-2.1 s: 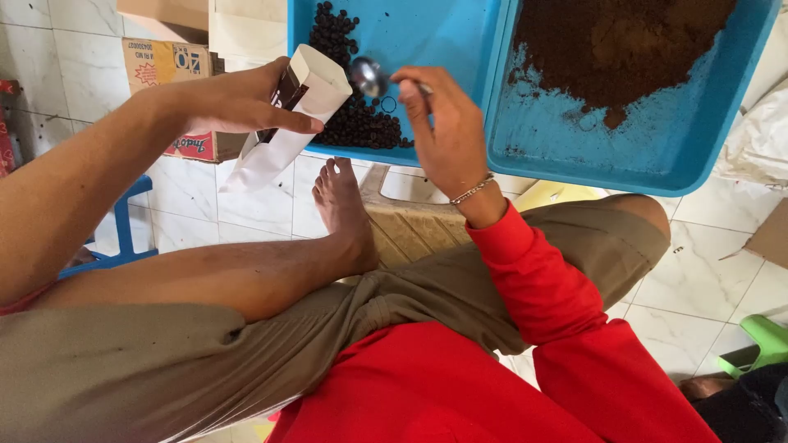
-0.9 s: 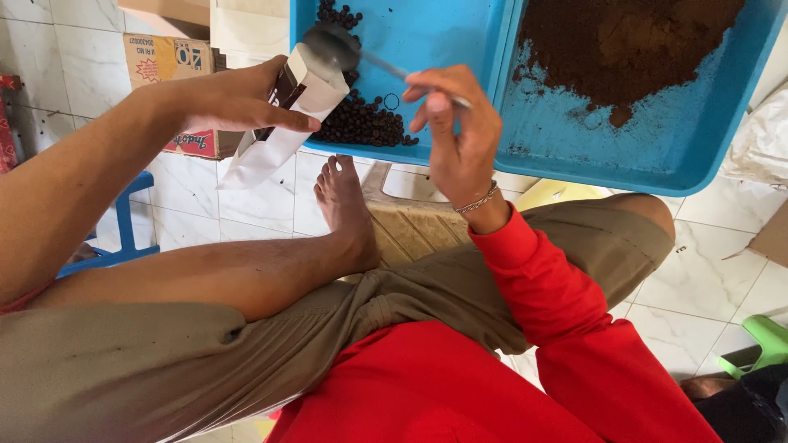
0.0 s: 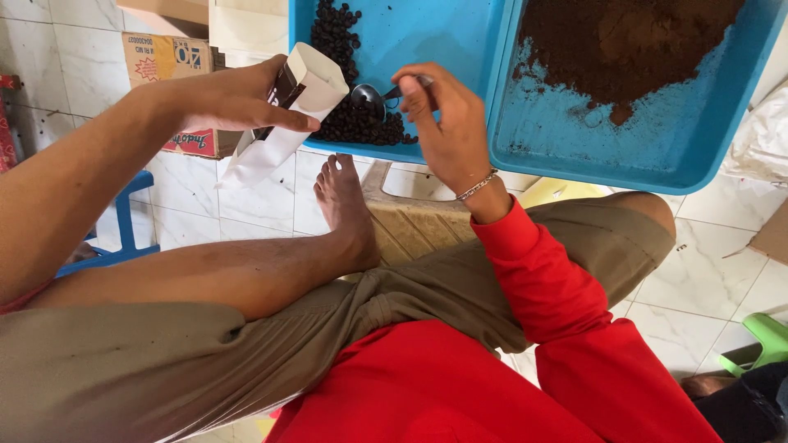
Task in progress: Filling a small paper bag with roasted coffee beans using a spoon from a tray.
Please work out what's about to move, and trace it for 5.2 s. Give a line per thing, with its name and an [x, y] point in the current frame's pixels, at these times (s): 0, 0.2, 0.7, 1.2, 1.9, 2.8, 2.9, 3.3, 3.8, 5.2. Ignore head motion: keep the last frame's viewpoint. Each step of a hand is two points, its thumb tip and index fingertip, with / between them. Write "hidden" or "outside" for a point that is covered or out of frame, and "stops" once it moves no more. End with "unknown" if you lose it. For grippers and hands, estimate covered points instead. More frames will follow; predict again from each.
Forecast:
long-handled metal spoon: [388, 95] [404, 76] [399, 65] [410, 57] [407, 41] [386, 90] [387, 91] [403, 69] [384, 71] [401, 84]
right hand: [407, 83]/[394, 82] [439, 61]/[426, 59] [452, 58]/[429, 56] [476, 48]/[451, 44] [474, 78]/[447, 58] [401, 87]/[393, 80] [405, 82]/[397, 83] [445, 53]/[428, 55] [434, 94]/[410, 80] [430, 66]/[418, 68]

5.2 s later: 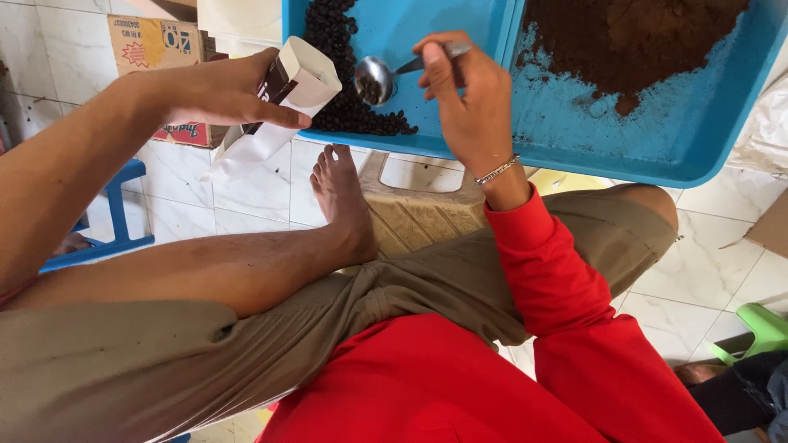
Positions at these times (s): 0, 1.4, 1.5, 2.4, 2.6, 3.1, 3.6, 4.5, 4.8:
long-handled metal spoon: [401, 70] [372, 78] [372, 79] [373, 64] [408, 36] [378, 94] [410, 53] [416, 21] [414, 19]
left hand: [308, 125]/[292, 79] [306, 127]/[296, 80] [307, 125]/[295, 77] [305, 127]/[278, 96] [303, 128]/[293, 84] stops
right hand: [432, 51]/[419, 53] [389, 83]/[381, 72] [388, 84]/[379, 75] [428, 86]/[406, 71] [466, 51]/[440, 40] [384, 86]/[382, 84] [451, 38]/[438, 35] [455, 48]/[445, 30] [427, 48]/[421, 16]

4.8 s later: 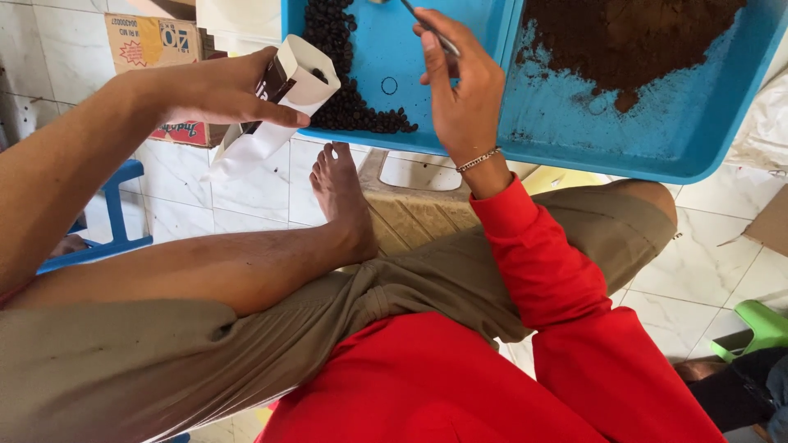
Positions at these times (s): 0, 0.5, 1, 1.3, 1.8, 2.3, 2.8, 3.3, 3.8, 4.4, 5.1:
long-handled metal spoon: [415, 15] [372, 21] [407, 7] [377, 33] [420, 12] [386, 35] [385, 35] [412, 29] [381, 51] [369, 56] [389, 64]
left hand: [306, 123]/[292, 79] [303, 125]/[287, 87] [305, 125]/[285, 88] [304, 115]/[273, 74] [305, 123]/[282, 84] [304, 125]/[286, 81] [305, 124]/[288, 78] [305, 123]/[280, 82] [306, 125]/[285, 83] [305, 126]/[278, 81] [307, 125]/[285, 84]
right hand: [428, 43]/[422, 12] [409, 51]/[397, 26] [454, 31]/[437, 7] [435, 63]/[412, 38] [442, 41]/[431, 13] [426, 48]/[412, 28] [436, 63]/[417, 47] [440, 47]/[423, 29] [411, 63]/[401, 44] [437, 69]/[413, 51] [400, 73]/[394, 59]

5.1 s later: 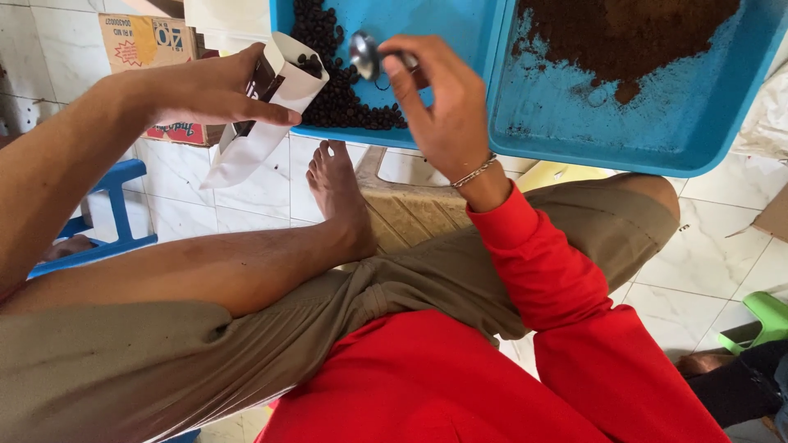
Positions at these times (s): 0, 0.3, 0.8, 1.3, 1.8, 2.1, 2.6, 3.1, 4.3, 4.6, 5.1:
small white and brown paper bag: [270, 105] [269, 104] [268, 106] [270, 105] [270, 105] [269, 104] [266, 108] [266, 105] [272, 81] [277, 74] [294, 72]
long-handled metal spoon: [379, 57] [369, 63] [408, 12] [410, 13] [358, 46] [380, 23] [396, 8] [405, 1] [406, 5] [418, 18] [448, 56]
left hand: [299, 121]/[277, 79] [298, 122]/[278, 76] [297, 122]/[277, 79] [301, 121]/[276, 80] [299, 122]/[276, 80] [297, 122]/[277, 79] [295, 121]/[282, 77] [309, 128]/[282, 69] [295, 108]/[287, 42] [310, 111]/[300, 12] [326, 124]/outside
right hand: [390, 66]/[385, 51] [391, 65]/[383, 51] [454, 51]/[443, 22] [459, 34]/[444, 14] [388, 65]/[377, 49] [427, 36]/[414, 16] [463, 24]/[444, 3] [486, 34]/[460, 17] [474, 17]/outside [483, 18]/[466, 4] [506, 60]/[490, 38]

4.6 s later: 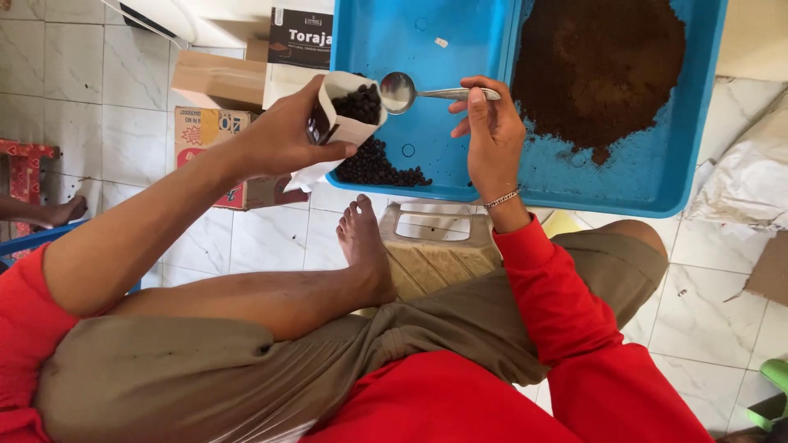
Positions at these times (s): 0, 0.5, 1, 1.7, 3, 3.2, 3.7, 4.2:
small white and brown paper bag: [334, 129] [363, 113] [411, 119] [404, 14] [294, 86] [289, 91] [291, 100] [294, 102]
long-handled metal spoon: [432, 94] [454, 115] [488, 123] [453, 113] [366, 148] [365, 154] [378, 157] [380, 154]
left hand: [357, 152]/[351, 93] [376, 150]/[369, 59] [408, 137]/[414, 60] [427, 58]/outside [314, 109]/[279, 42] [312, 115]/[276, 50] [313, 120]/[280, 55] [313, 124]/[287, 60]
right hand: [476, 91]/[463, 86] [494, 113]/[481, 104] [501, 120]/[489, 114] [492, 107]/[480, 106] [401, 162]/[387, 153] [398, 159]/[387, 153] [413, 140]/[402, 144] [409, 135]/[396, 142]

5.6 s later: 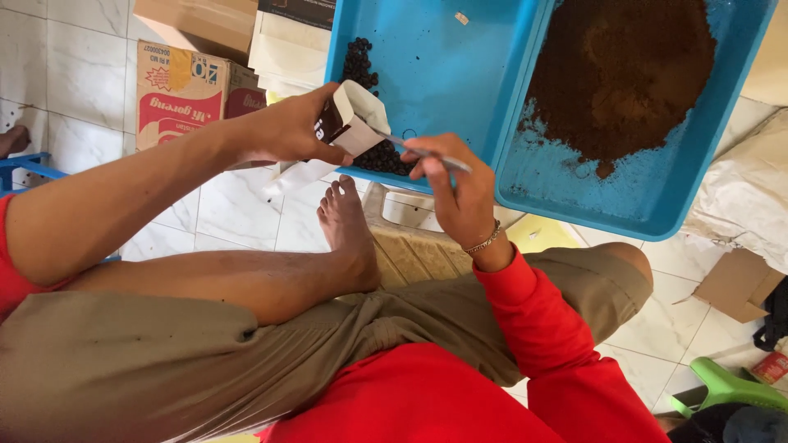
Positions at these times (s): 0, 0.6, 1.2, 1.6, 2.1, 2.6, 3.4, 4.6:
small white and brown paper bag: [342, 130] [375, 98] [285, 29] [317, 44] [318, 44] [331, 54] [330, 140] [309, 33]
long-handled metal spoon: [404, 144] [442, 156] [448, 92] [409, 59] [385, 136] [403, 129] [417, 125] [535, 84]
left hand: [356, 162]/[355, 113] [386, 143]/[382, 53] [322, 45]/outside [346, 79]/outside [345, 83]/[310, 4] [350, 94]/[323, 16] [356, 172]/[348, 120] [342, 68]/outside
right hand: [428, 158]/[407, 146] [494, 239]/[469, 217] [488, 115]/[471, 100] [427, 95]/[420, 66] [418, 140]/[397, 135] [443, 116]/[420, 117] [476, 135]/[444, 125] [602, 194]/[592, 155]

